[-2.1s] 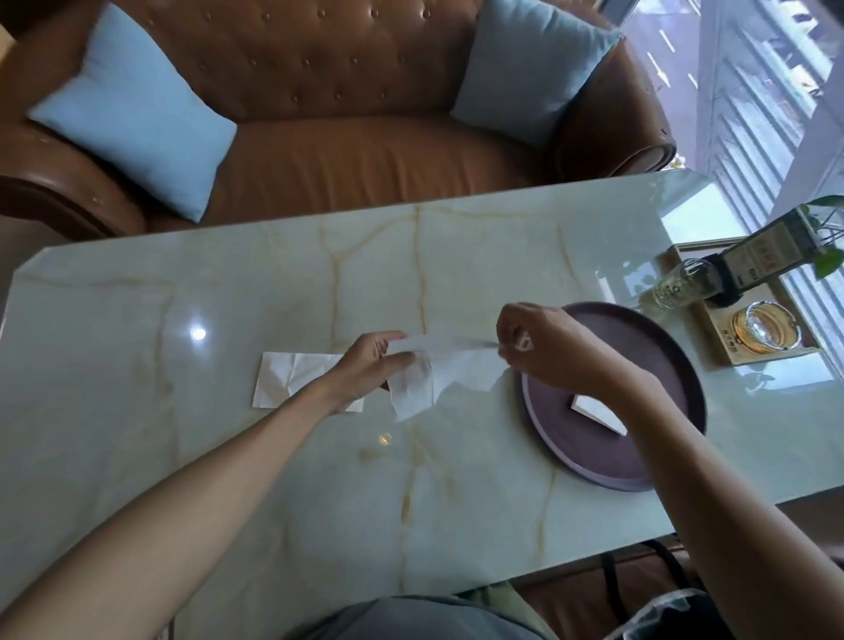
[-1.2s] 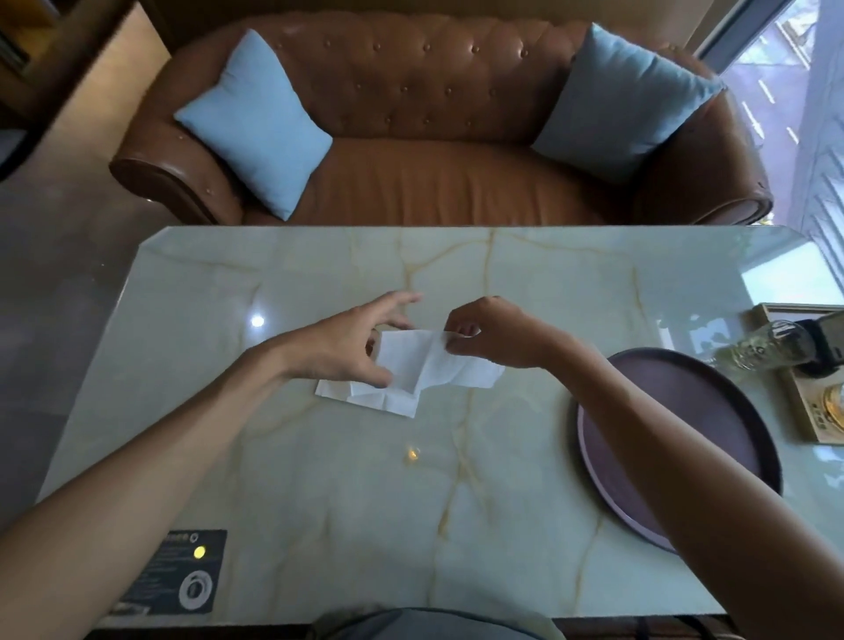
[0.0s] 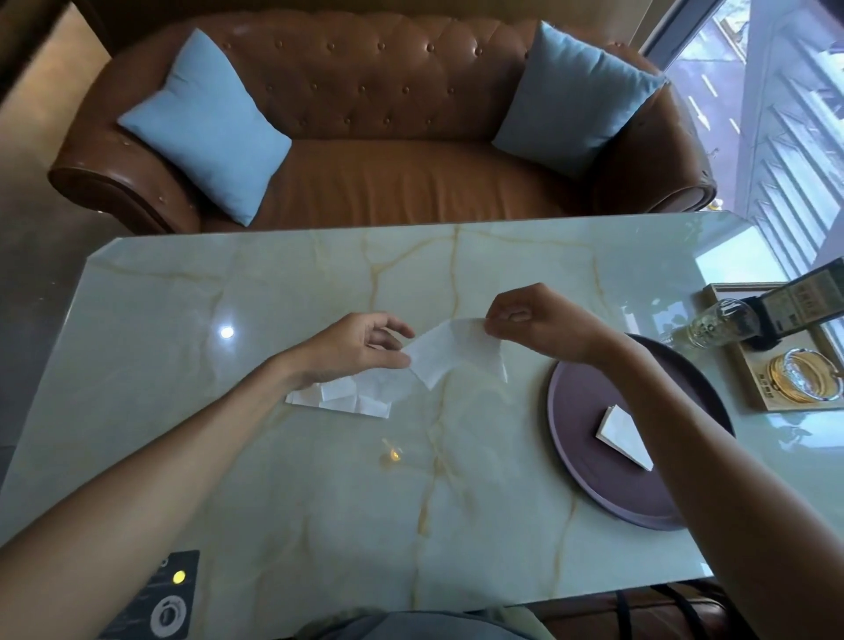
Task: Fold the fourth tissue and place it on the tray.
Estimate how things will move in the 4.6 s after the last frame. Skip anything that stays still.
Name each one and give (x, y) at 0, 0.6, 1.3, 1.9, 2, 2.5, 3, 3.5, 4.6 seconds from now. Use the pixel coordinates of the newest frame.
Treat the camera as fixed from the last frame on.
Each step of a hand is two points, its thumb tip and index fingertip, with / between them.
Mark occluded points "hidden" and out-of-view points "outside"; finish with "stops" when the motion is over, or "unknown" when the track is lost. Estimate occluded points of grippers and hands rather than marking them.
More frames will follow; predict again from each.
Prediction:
white paper tissue: (446, 350) (482, 368) (475, 357) (494, 357) (499, 360) (547, 406) (607, 409) (641, 440) (633, 437)
left hand: (408, 360)/(414, 340) (457, 351)/(485, 352) (457, 325)/(468, 348) (484, 387)/(484, 352) (481, 396)/(488, 360) (529, 390)/(536, 395) (592, 379)/(597, 388) (618, 423)/(616, 418) (597, 414)/(592, 414)
right hand: (489, 325)/(487, 333) (496, 349)/(496, 326) (529, 330)/(519, 335) (521, 364)/(513, 353) (521, 376)/(518, 358) (571, 399)/(579, 410) (667, 414)/(655, 421) (663, 450)/(658, 456) (679, 459)/(674, 465)

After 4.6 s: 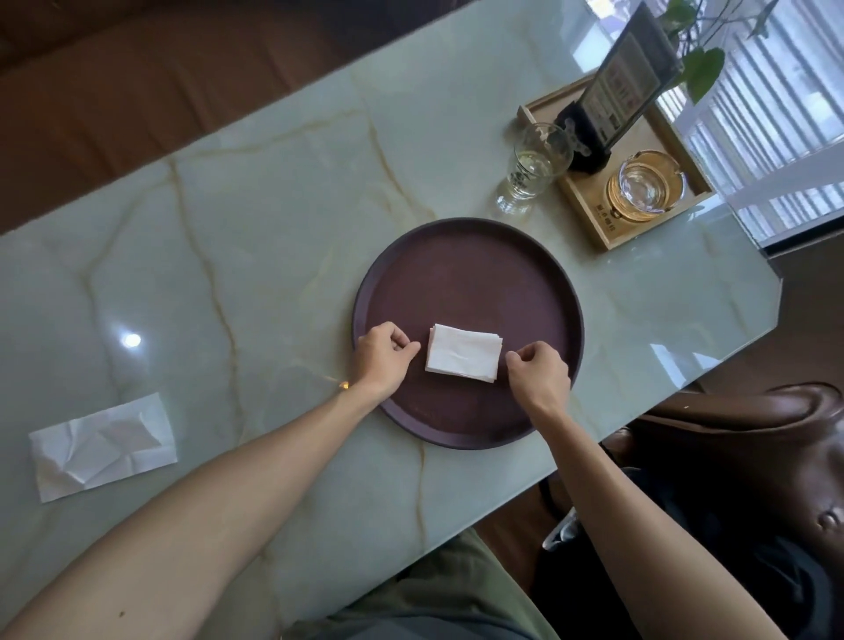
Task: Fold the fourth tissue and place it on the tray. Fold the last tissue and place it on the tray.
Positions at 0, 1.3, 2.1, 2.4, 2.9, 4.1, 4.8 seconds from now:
creased white paper tissue: (104, 446) (118, 439) (136, 432) (158, 434) (173, 441) (88, 451) (135, 450)
left hand: (417, 344)/(407, 351) (55, 503)/(21, 458) (51, 473)/(37, 487) (54, 482)/(32, 486) (83, 473)/(76, 441) outside outside/(54, 487)
right hand: (516, 356)/(515, 363) (97, 464)/(89, 407) (119, 449)/(125, 446) (156, 448)/(185, 420) (157, 434)/(153, 407) (15, 459)/(46, 459) (22, 494)/(52, 433)

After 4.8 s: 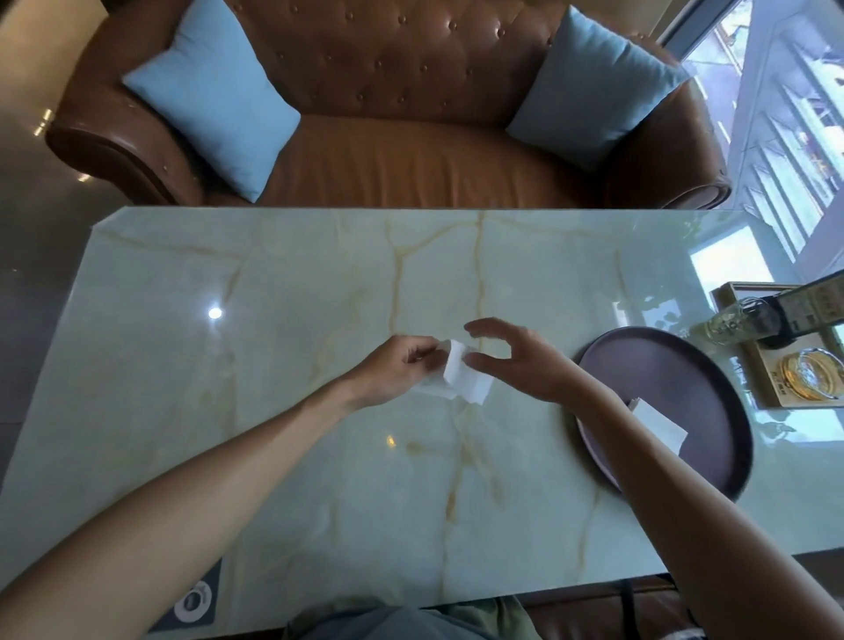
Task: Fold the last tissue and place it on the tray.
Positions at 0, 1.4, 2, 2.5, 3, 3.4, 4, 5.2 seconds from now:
creased white paper tissue: (462, 373) (470, 371) (467, 362) (455, 351) (457, 368) (467, 368) (572, 388) (658, 429)
left hand: (451, 350)/(447, 366) (448, 343)/(456, 356) (455, 359)/(454, 348) (452, 373)/(447, 327) (435, 363)/(436, 364) (463, 365)/(459, 373) (556, 361)/(555, 375) (641, 409)/(640, 398)
right hand: (465, 357)/(465, 333) (488, 344)/(485, 357) (492, 344)/(477, 353) (468, 386)/(472, 343) (483, 370)/(484, 376) (476, 369)/(482, 379) (622, 373)/(612, 380) (684, 433)/(681, 444)

